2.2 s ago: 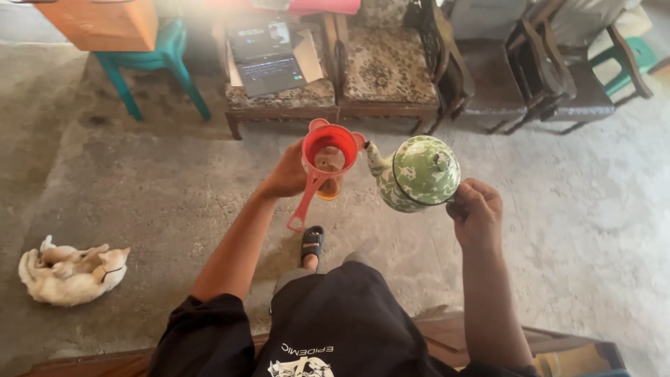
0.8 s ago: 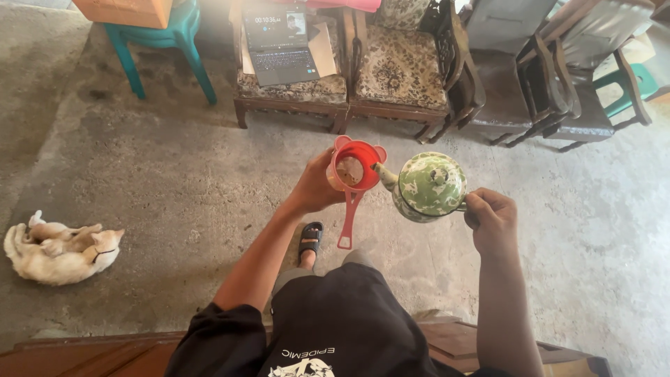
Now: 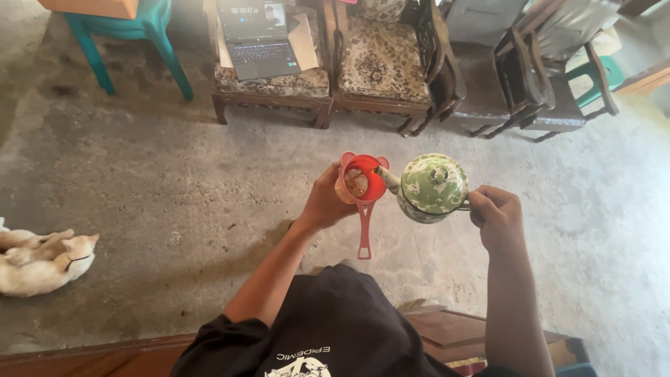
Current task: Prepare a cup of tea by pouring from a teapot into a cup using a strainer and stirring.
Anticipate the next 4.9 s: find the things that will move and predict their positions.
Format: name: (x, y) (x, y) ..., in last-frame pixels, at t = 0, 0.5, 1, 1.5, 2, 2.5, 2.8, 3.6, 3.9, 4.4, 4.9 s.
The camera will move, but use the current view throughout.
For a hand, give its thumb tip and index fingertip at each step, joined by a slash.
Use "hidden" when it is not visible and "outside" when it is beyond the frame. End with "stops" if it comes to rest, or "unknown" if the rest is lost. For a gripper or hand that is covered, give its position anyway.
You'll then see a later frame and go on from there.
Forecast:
green and white marbled teapot: (430, 187) (434, 195) (434, 196) (437, 194) (436, 192) (449, 169) (470, 160) (489, 168) (489, 166) (493, 167) (495, 167)
red plastic tea strainer: (363, 179) (361, 178) (361, 178) (360, 177) (363, 175) (370, 159) (369, 133) (365, 71) (376, 53) (363, 29) (357, 34)
clear plastic cup: (352, 186) (351, 184) (351, 184) (349, 183) (352, 182) (359, 185) (359, 169) (352, 125) (359, 107) (352, 90) (351, 94)
left hand: (371, 205)/(357, 167) (370, 201)/(354, 163) (370, 200)/(353, 163) (369, 200)/(353, 163) (371, 201)/(357, 161) (368, 191)/(373, 151) (371, 168)/(378, 128) (346, 108)/(367, 73) (377, 101)/(384, 51) (384, 67)/(359, 20) (380, 68)/(357, 22)
right hand: (474, 194)/(468, 204) (479, 201)/(473, 210) (479, 202)/(473, 212) (482, 202)/(476, 212) (481, 200)/(474, 211) (498, 186)/(494, 202) (523, 180)/(516, 193) (539, 191)/(533, 204) (538, 190)/(533, 205) (541, 189)/(536, 204) (544, 190)/(537, 203)

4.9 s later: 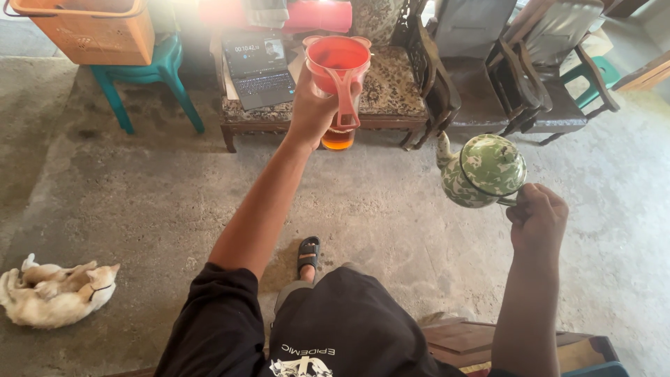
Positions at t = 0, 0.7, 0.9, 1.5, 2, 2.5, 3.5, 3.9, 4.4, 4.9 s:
green and white marbled teapot: (483, 171) (478, 173) (477, 176) (476, 181) (431, 201) (412, 209) (412, 206) (415, 203) (423, 212) (433, 234)
red plastic tea strainer: (337, 61) (348, 18) (348, 42) (346, 108) (347, 189) (342, 197) (345, 200) (346, 204) (359, 223) (368, 236)
clear plastic cup: (337, 113) (348, 80) (330, 58) (332, 136) (339, 198) (334, 203) (336, 207) (339, 210) (351, 227) (360, 237)
left hand: (359, 88)/(337, 51) (339, 24)/(359, 23) outside (361, 143)/(346, 92) (363, 204)/(335, 169) (358, 211)/(329, 178) (360, 216)/(333, 182) (360, 220)/(336, 186) (369, 239)/(352, 203) (374, 255)/(369, 223)
right hand: (531, 188)/(526, 201) (527, 191)/(522, 204) (525, 192)/(518, 205) (525, 197)/(521, 209) (477, 206)/(475, 216) (452, 211)/(449, 222) (452, 209)/(448, 218) (455, 210)/(451, 219) (465, 227)/(460, 236) (473, 256)/(465, 261)

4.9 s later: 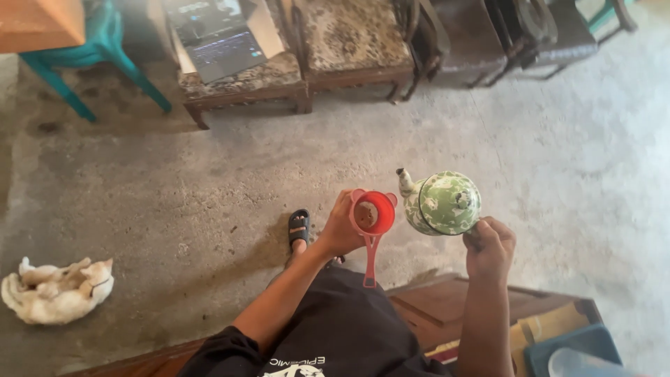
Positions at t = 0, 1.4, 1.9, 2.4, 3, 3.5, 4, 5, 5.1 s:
green and white marbled teapot: (442, 203) outside outside outside outside outside (474, 367) stops
red plastic tea strainer: (372, 215) outside (431, 374) (421, 293) (422, 206) (438, 127) outside (265, 2) (279, 7)
clear plastic cup: (363, 217) outside (431, 368) (422, 292) (422, 218) (428, 161) (367, 57) (251, 22) (262, 28)
left hand: (379, 233)/(371, 202) outside outside/(451, 372) (410, 311)/(438, 287) (405, 235)/(431, 209) (411, 133)/(447, 122) (348, 4)/(400, 6) (288, 19)/outside (296, 27)/outside
right hand: (484, 228)/(475, 233) outside outside outside outside outside outside/(420, 376) (321, 50)/(327, 28) (336, 49)/(333, 33)

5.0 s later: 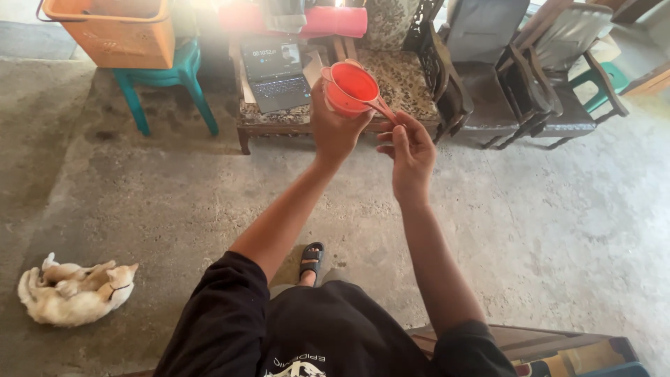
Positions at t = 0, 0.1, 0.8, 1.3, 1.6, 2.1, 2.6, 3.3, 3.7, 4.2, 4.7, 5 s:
red plastic tea strainer: (353, 88) (360, 90) (410, 117) outside outside outside outside outside outside outside outside hidden
clear plastic cup: (343, 105) (350, 109) (387, 144) (435, 234) (432, 284) (419, 297) (413, 291) (415, 300) (416, 299) (414, 298) (438, 292) (423, 264)
mint green handheld frother: outside outside outside outside outside outside outside outside outside outside outside (582, 313)
left hand: (374, 104)/(331, 73) (379, 110)/(339, 76) (404, 159)/(387, 117) (435, 255)/(438, 212) (425, 303)/(442, 266) (409, 316)/(430, 279) (404, 310)/(423, 273) (406, 318)/(426, 281) (407, 317)/(426, 280) (405, 317)/(425, 279) (428, 314)/(452, 278) (415, 287)/(434, 243)
right hand: (398, 129)/(402, 111) (410, 129)/(407, 115) (463, 163)/(457, 153) outside outside outside outside outside outside outside outside (489, 363)/(518, 346)

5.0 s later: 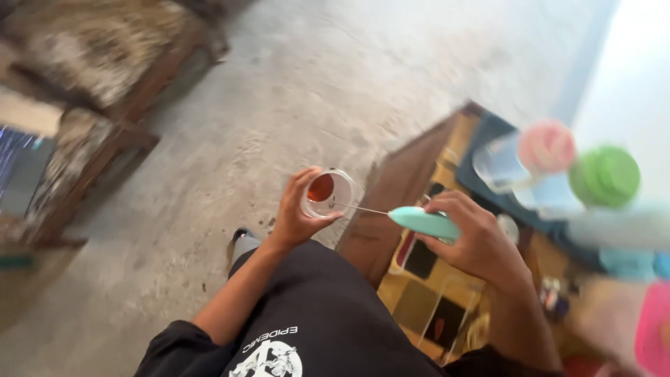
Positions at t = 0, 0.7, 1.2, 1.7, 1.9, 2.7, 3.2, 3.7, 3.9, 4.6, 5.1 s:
clear plastic cup: (328, 193) (221, 235) (198, 255) (162, 276) (152, 281) (149, 287) (148, 284) (152, 283) (153, 282) stops
mint green handheld frother: (423, 222) (193, 258) (150, 281) (87, 313) (80, 318) (86, 322) (86, 320) (90, 320) stops
left hand: (340, 213)/(319, 170) (252, 238)/(192, 225) (232, 253)/(167, 248) (199, 269)/(125, 273) (189, 273)/(115, 281) (184, 276)/(113, 287) (183, 274)/(112, 284) (186, 273)/(117, 281) (188, 272)/(117, 281) stops
right hand: (424, 236)/(433, 205) (241, 221)/(218, 219) (211, 252)/(183, 242) (152, 283)/(121, 272) (145, 284)/(109, 275) (153, 283)/(118, 278) (153, 282)/(117, 278) (155, 283)/(122, 278) (157, 285)/(123, 280) (162, 283)/(132, 278) (159, 284)/(130, 279)

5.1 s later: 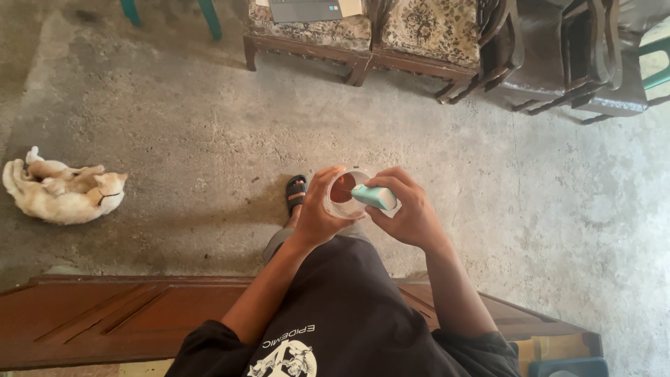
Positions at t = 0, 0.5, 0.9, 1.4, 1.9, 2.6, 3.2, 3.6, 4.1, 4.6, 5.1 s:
right hand: (368, 208)/(368, 186) (367, 207)/(368, 183) (364, 208)/(363, 185) (363, 206)/(363, 183) (366, 204)/(366, 181) (363, 204)/(362, 180) (360, 205)/(358, 183) stops

